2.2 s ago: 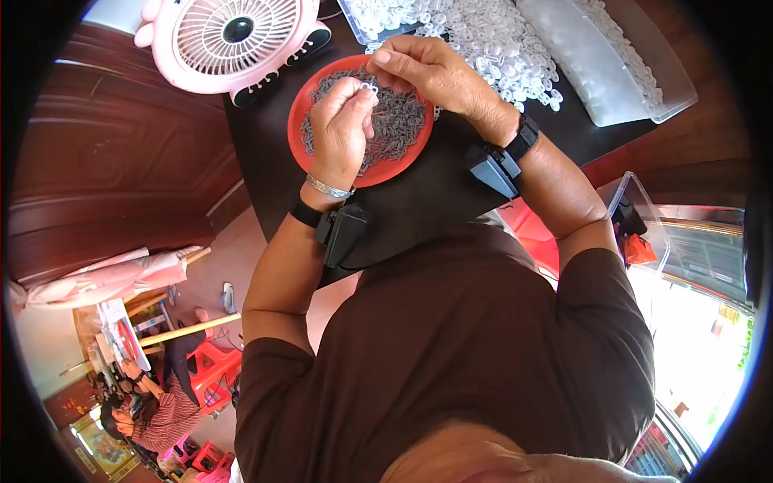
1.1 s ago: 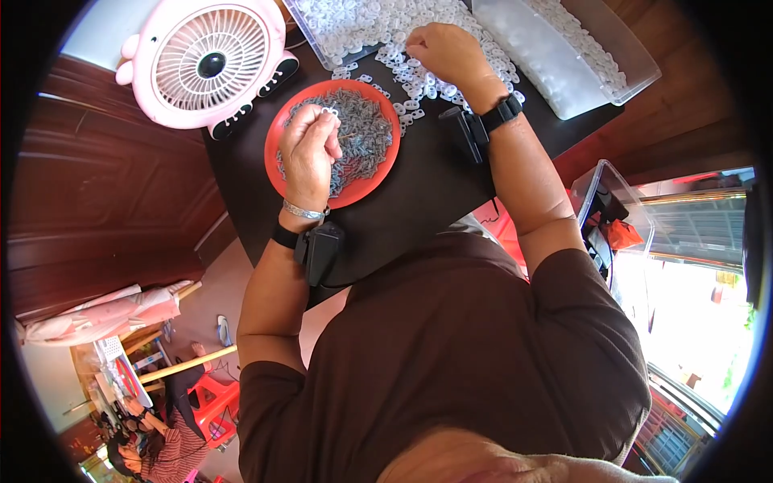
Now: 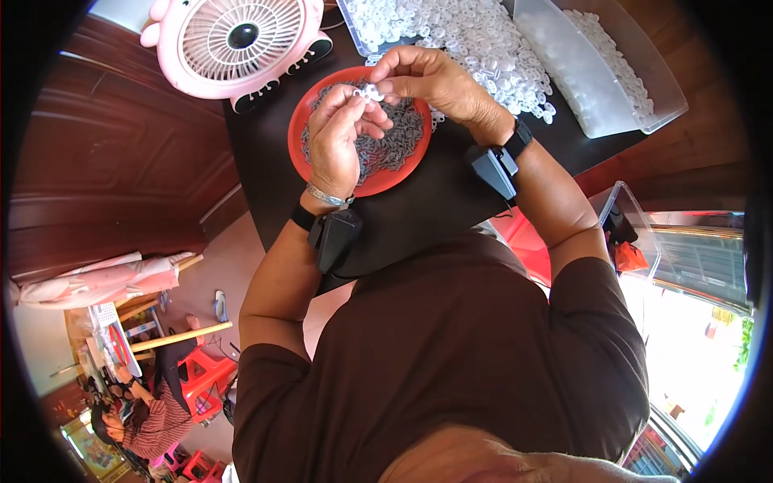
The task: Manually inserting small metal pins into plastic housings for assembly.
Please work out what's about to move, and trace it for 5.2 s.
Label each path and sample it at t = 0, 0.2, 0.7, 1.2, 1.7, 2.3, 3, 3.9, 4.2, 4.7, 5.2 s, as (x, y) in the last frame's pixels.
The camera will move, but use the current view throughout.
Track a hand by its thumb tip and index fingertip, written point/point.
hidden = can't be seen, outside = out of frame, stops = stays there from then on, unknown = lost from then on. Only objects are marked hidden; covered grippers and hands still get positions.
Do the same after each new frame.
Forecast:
white plastic housing: (361, 93) (353, 94) (359, 97) (362, 99) (363, 100) (362, 98) (362, 103) (416, 71) hidden hidden hidden
white plastic housing cover: (374, 92) (367, 99) (375, 80) (368, 83) (365, 92) (364, 96) (364, 102) (416, 71) hidden hidden hidden
left hand: (355, 95)/(370, 101) (347, 96)/(363, 104) (352, 98)/(362, 109) (358, 101)/(369, 110) (359, 103)/(369, 111) (353, 98)/(368, 104) (344, 101)/(360, 105) (340, 97)/(359, 99) (339, 93)/(359, 94) (338, 93)/(356, 96) (344, 91)/(362, 93)
right hand: (386, 87)/(375, 81) (377, 95)/(364, 90) (382, 72)/(372, 68) (377, 78)/(367, 73) (374, 86)/(365, 83) (372, 111)/(361, 91) (360, 124)/(354, 95) (388, 69)/(389, 51) outside (397, 63)/(398, 56) (394, 62)/(395, 56)

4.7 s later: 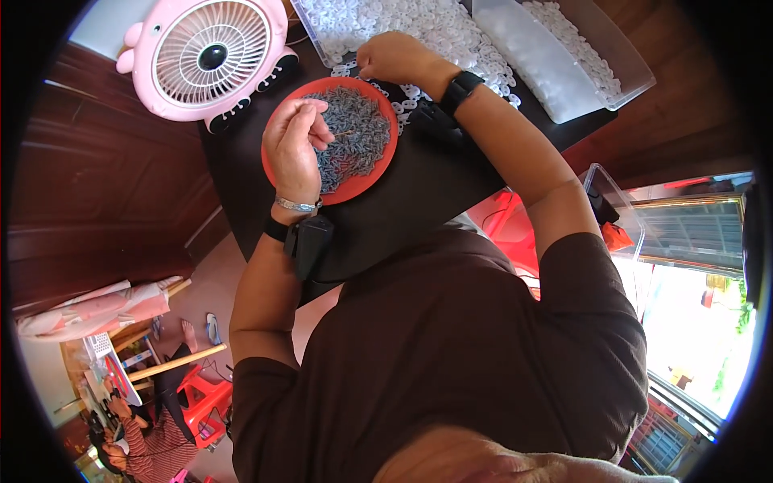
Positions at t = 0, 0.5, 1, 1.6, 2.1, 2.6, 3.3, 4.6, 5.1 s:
white plastic housing: hidden (350, 60) (333, 105) (313, 101) (320, 106) (329, 109) stops
left hand: (306, 105)/(324, 106) (312, 103)/(330, 103) (335, 108)/(342, 117) (309, 103)/(318, 117) (316, 106)/(322, 122) (326, 110)/(332, 126) (325, 108)/(331, 125) (323, 110)/(327, 129) (321, 109)/(324, 129)
right hand: (363, 71)/(364, 63) (360, 70)/(360, 65) (325, 102)/(324, 97) (353, 153)/(351, 144) (332, 100)/(333, 109) (325, 91)/(332, 104) (324, 93)/(331, 103) (365, 63)/(366, 62) (390, 77)/(388, 73)

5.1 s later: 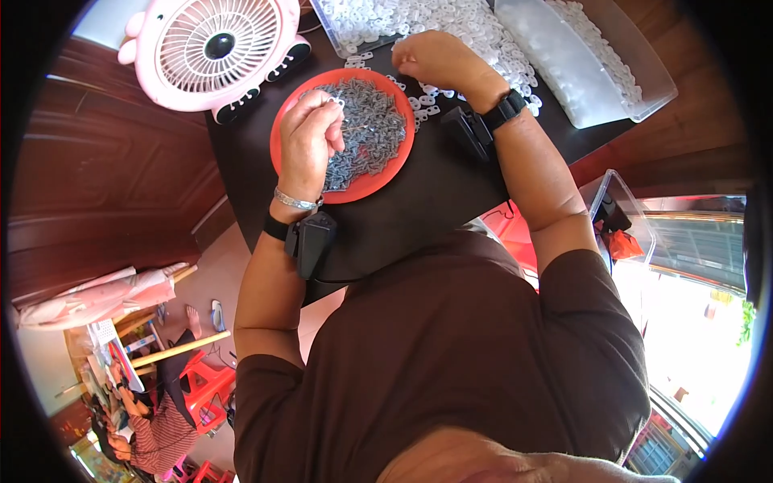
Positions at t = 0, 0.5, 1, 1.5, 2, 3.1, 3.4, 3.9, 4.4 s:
white plastic housing: (338, 104) (338, 102) (340, 104) (342, 104) (344, 105) (348, 105) (354, 106) (348, 103) (342, 100)
white plastic housing cover: hidden hidden hidden hidden hidden (359, 73) (350, 82) (345, 89) (346, 93)
left hand: (334, 102)/(337, 123) (334, 105)/(336, 122) (337, 105)/(338, 124) (338, 106)/(341, 125) (339, 106)/(343, 124) (345, 105)/(353, 121) (348, 107)/(357, 122) (339, 106)/(351, 116) (334, 102)/(347, 112)
right hand: (408, 70)/(404, 66) (411, 59)/(406, 57) (452, 32)/(449, 30) (425, 31)/(424, 28) (408, 58)/(406, 54) (366, 71)/(346, 66) (360, 78)/(343, 74) (355, 91)/(336, 84) (356, 86)/(345, 84)

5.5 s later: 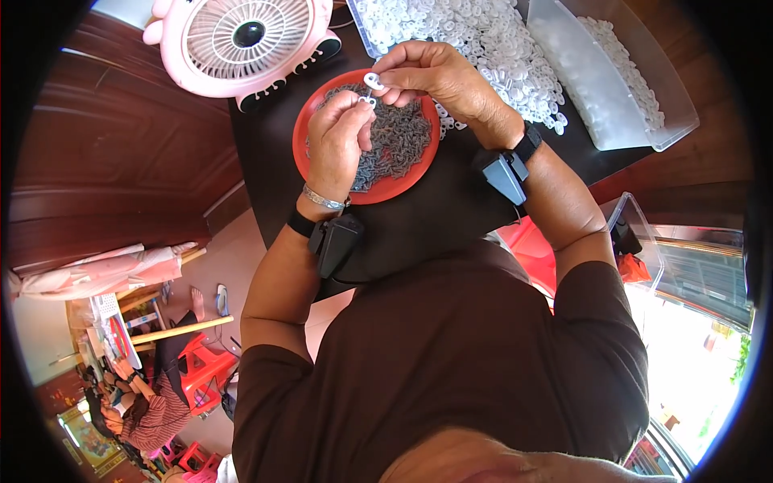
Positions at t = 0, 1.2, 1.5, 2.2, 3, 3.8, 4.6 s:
white plastic housing cover: (373, 81) (366, 91) (365, 93) (365, 94) (370, 103) hidden hidden
left hand: (366, 104)/(372, 120) (364, 101)/(375, 110) (364, 103)/(373, 112) (361, 102)/(373, 106) (350, 99)/(370, 105) (341, 85)/(363, 96) (363, 86)/(375, 98)
right hand: (384, 78)/(375, 75) (372, 108)/(369, 91) (375, 115)/(365, 93) (371, 119)/(363, 91) (368, 118)/(362, 97) (463, 8)/outside (506, 56)/(504, 49)

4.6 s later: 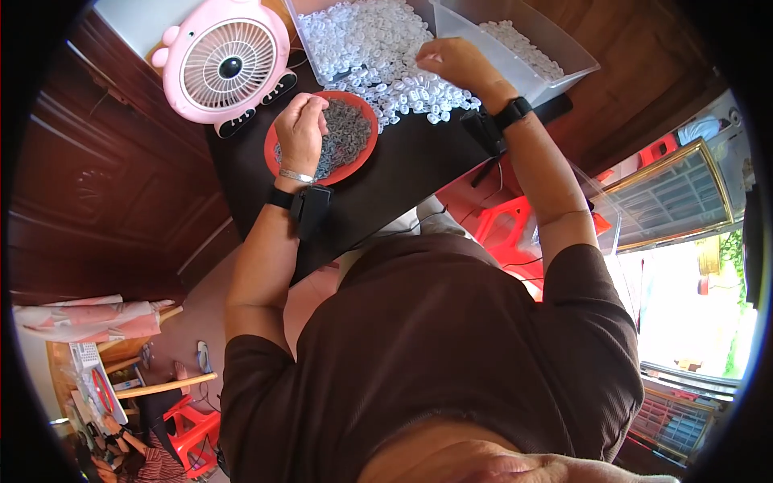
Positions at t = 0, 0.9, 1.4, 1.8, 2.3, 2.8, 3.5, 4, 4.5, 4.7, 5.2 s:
white plastic housing: hidden hidden (340, 114) (331, 110) (262, 130) (281, 158) (335, 89) (337, 97) stops
left hand: (317, 98)/(327, 107) (328, 113)/(335, 120) (343, 119)/(346, 126) (328, 111)/(336, 123) (264, 135)/(273, 131) (279, 158)/(288, 157) (332, 90)/(341, 101) (335, 95)/(341, 109) (337, 97)/(341, 110) (340, 99)/(343, 113) (334, 99)/(340, 112)
right hand: (420, 63)/(420, 59) (362, 77)/(359, 76) (343, 112)/(340, 113) (341, 110)/(334, 107) (341, 133)/(340, 128) (338, 115)/(331, 110) (347, 72)/(347, 84) (341, 85)/(345, 95) (344, 87)/(348, 95) (343, 90)/(349, 98) (348, 80)/(353, 84)

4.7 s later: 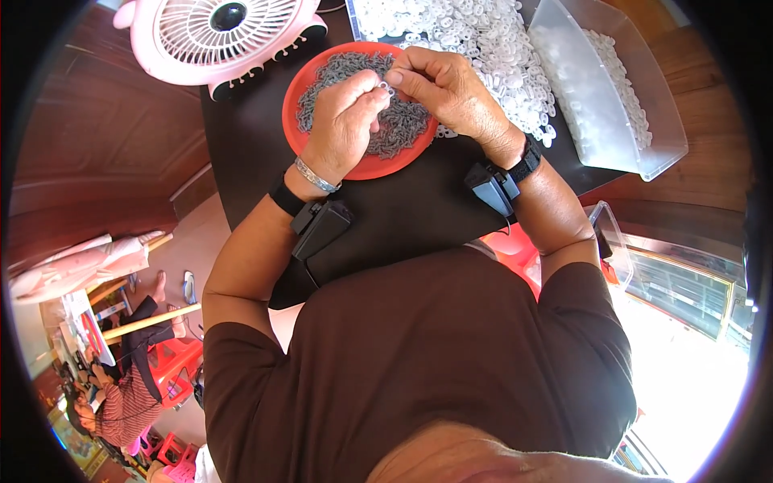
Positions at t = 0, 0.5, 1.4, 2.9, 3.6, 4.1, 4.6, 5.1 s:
white plastic housing: (386, 88) (380, 86) (371, 77) (382, 89) (382, 89) (383, 90) (379, 86) (383, 92)
white plastic housing cover: hidden hidden hidden (395, 76) (395, 77) (385, 85) (382, 84) (386, 91)
left hand: (384, 89)/(383, 106) (375, 86)/(379, 104) (367, 78)/(371, 96) (381, 89)/(385, 105) unknown
right hand: (391, 76)/(397, 86) (401, 63)/(406, 66) (452, 77)/(454, 66) (405, 75)/(393, 67) (406, 76)/(392, 69) (397, 86)/(383, 76) (386, 103)/(382, 77) (378, 108)/(375, 79)

